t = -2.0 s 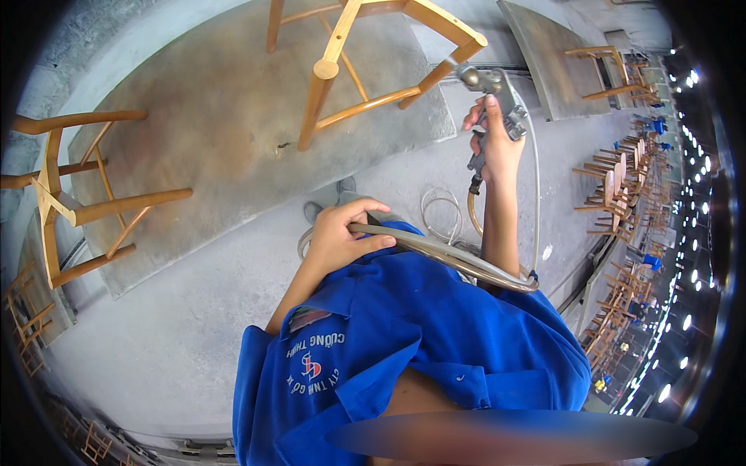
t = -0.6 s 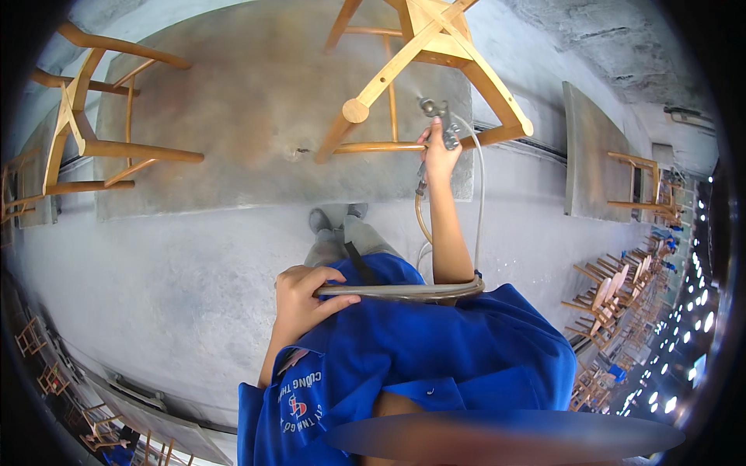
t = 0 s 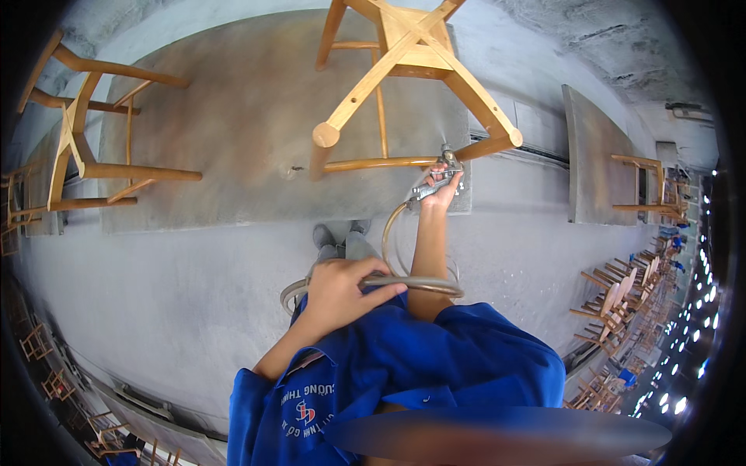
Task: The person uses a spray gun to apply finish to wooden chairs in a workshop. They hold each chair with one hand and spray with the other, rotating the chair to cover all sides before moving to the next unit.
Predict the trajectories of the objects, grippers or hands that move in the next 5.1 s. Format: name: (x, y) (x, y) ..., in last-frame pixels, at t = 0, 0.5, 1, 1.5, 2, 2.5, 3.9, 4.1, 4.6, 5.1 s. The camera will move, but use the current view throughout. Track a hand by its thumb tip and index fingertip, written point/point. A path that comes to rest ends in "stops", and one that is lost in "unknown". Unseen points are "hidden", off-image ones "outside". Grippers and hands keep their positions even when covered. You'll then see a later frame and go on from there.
metal spray gun: (443, 172) (440, 162) (392, 149) (454, 133) (254, 103) outside (515, 137) (513, 148) (555, 68) outside
translucent spray gun hoses: (420, 283) (437, 279) (410, 266) (296, 301) (230, 245) (240, 336) (530, 255) (539, 249) (552, 245) (522, 246)
left hand: (398, 286)/(381, 277) (422, 283)/(407, 275) (397, 268)/(380, 258) (247, 254)/(255, 235) (166, 242)/(181, 229) (189, 246)/(201, 230) (499, 262)/(489, 248) (508, 254)/(500, 237) (508, 245)/(507, 230) (422, 226)/(430, 200)
right hand: (464, 172)/(447, 165) (459, 157)/(439, 154) (400, 137)/(389, 143) (446, 128)/(455, 114) (243, 111)/(254, 93) (314, 29)/outside (530, 131)/(515, 128) (525, 134)/(510, 136) (570, 67)/(545, 63) outside

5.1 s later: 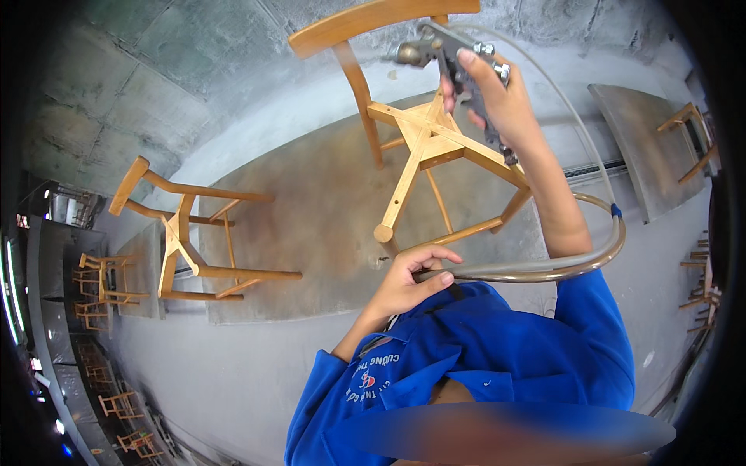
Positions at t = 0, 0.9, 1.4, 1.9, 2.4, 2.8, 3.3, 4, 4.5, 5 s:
metal spray gun: (460, 68) outside (238, 118) (552, 199) (619, 148) (581, 179) (572, 174) (621, 308) hidden hidden
translucent spray gun hoses: (536, 271) (509, 284) (459, 327) (567, 350) (616, 308) (617, 310) (614, 301) (573, 307) (600, 295) (618, 287)
left hand: (451, 279)/(457, 259) (382, 274)/(397, 264) (328, 283)/(367, 264) (492, 322)/(500, 307) (582, 316)/(580, 304) (587, 321)/(580, 303) (593, 326)/(588, 313) (651, 267)/(652, 265) (702, 180)/(709, 175) (713, 233)/(714, 233)
right hand: (463, 55)/(448, 65) outside (228, 145)/(230, 115) (550, 202)/(539, 185) (633, 140)/(615, 136) (589, 168)/(576, 173) (585, 131)/(566, 141) (623, 301)/(619, 302) (575, 355)/(570, 361) (623, 328)/(616, 334)

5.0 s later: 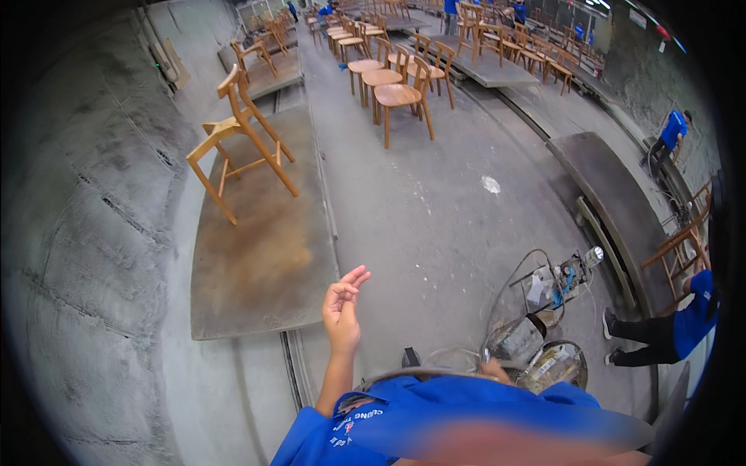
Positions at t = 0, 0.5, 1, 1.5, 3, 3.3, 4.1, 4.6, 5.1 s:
metal spray gun: hidden hidden hidden hidden (306, 81) (273, 73) (301, 83) (317, 77) (321, 96)
wooden chair frame without seat: (237, 134) (237, 134) (237, 134) (229, 145) (250, 117) (248, 117) (237, 141) (226, 152) (224, 155)
translucent spray gun hoses: (425, 373) (434, 305) (424, 248) (404, 201) (322, 95) (309, 77) (328, 90) (343, 83) (351, 87)
left hand: (353, 292)/(354, 296) (311, 220)/(311, 220) (306, 119)/(303, 115) (233, 83)/(219, 82) (263, 62)/(261, 66) (257, 57)/(256, 64) (204, 78)/(203, 83) (185, 93)/(184, 98) (179, 95)/(180, 99)
right hand: (477, 362)/(483, 363) (458, 301)/(462, 306) (466, 251)/(468, 259) (427, 193)/(432, 199) (308, 73)/(304, 85) (274, 66)/(268, 78) (299, 76)/(298, 87) (317, 70)/(314, 82) (321, 90)/(326, 100)

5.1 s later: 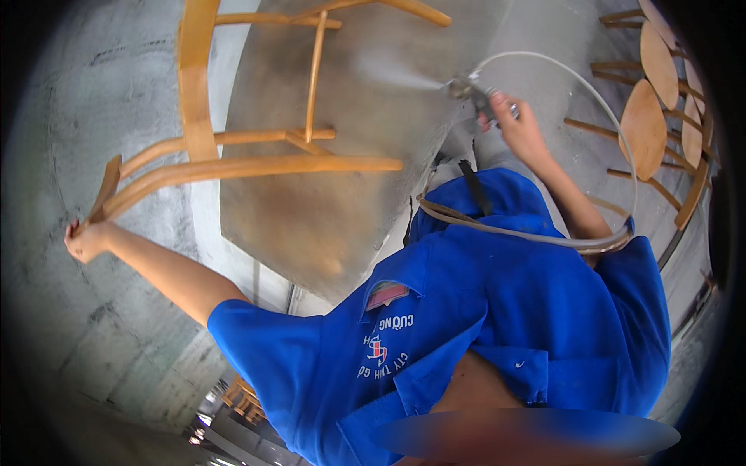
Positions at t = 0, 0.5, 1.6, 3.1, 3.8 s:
metal spray gun: (480, 99) (442, 44) (288, 183) (378, 117) (312, 81)
wooden chair frame without seat: (210, 99) (207, 130) (202, 157) (208, 155) (210, 156)
translucent spray gun hoses: (530, 236) (520, 237) (474, 301) (427, 171) (437, 221)
left hand: (68, 239)/(70, 227) (68, 247)/(73, 226) (73, 240)/(76, 225) (83, 241)/(80, 230) (93, 252)/(88, 252)
right hand: (490, 92)/(482, 116) (443, 56)/(447, 50) (314, 176)/(252, 164) (369, 103)/(371, 114) (295, 85)/(309, 99)

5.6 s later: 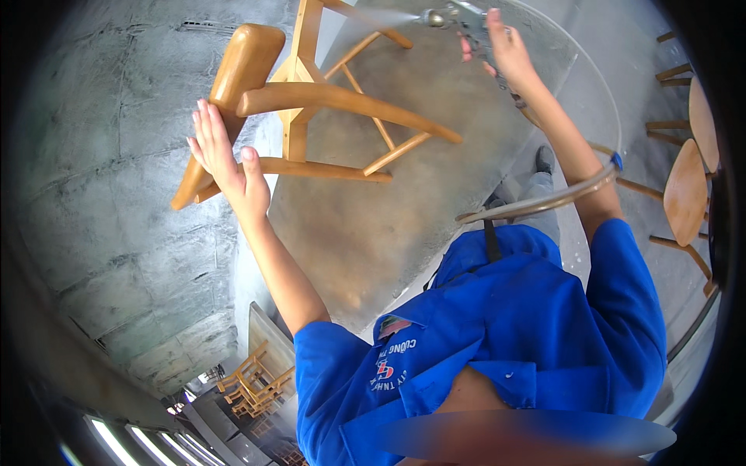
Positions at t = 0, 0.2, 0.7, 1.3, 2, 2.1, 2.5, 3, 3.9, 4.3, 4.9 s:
metal spray gun: (476, 33) (572, 46) (553, 86) (528, 145) outside outside (462, 39) (529, 125) (431, 79) (459, 103) (433, 123)
wooden chair frame without seat: (301, 107) (298, 109) (305, 110) (314, 89) (316, 11) (309, 8) (286, 27) (302, 94) (315, 88) (321, 89) (320, 93)
translucent spray gun hoses: (548, 200) (563, 261) (553, 279) (548, 224) (530, 97) (514, 90) (515, 134) (558, 214) (472, 166) (489, 243) (488, 233)
left hand: (246, 141)/(209, 104) (203, 228)/(175, 202) (189, 282)/(172, 266) (217, 172)/(181, 180) (171, 94)/(139, 97) (166, 89)/(136, 92) (175, 93)/(140, 99) (411, 156)/(374, 168) (353, 147)/(330, 156) (348, 150)/(329, 155) (357, 159)/(338, 162)
right hand: (489, 4)/(464, 37) (599, 1)/(531, 20) (602, 67)/(525, 92) (539, 123)/(525, 149) outside outside (460, 26)/(459, 40) (519, 121)/(522, 128) (426, 72)/(427, 76) (458, 92)/(448, 88) (427, 118)/(429, 122)

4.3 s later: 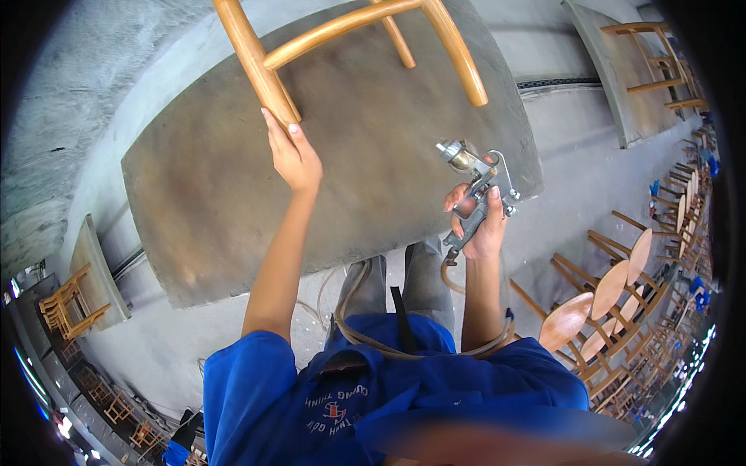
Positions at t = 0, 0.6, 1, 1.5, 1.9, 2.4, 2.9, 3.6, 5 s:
metal spray gun: (480, 186) (416, 166) (295, 80) (346, 151) (408, 124) (367, 39) (351, 51) (406, 167) (634, 309)
wooden chair frame without seat: (326, 23) (318, 26) (285, 40) (276, 57) (260, 18) (257, 20) (249, 23) (274, 3) (290, 1)
translucent spray gun hoses: (420, 355) (406, 325) (348, 236) (369, 278) (383, 241) (405, 196) (380, 200) (390, 241) (368, 417)
left hand: (293, 124)/(263, 110) (297, 143)/(267, 127) (294, 174)/(260, 159) (301, 186)/(261, 176) (296, 189)/(256, 178) (290, 194)/(249, 184) (292, 196)/(249, 185) (297, 190)/(266, 178) (310, 195)/(283, 176)
right hand: (496, 181)/(478, 157) (416, 158)/(410, 159) (305, 72)/(295, 78) (351, 142)/(346, 149) (414, 114)/(404, 119) (378, 39)/(353, 47) (363, 49)/(347, 54) (415, 154)/(403, 159) (638, 420)/(617, 207)

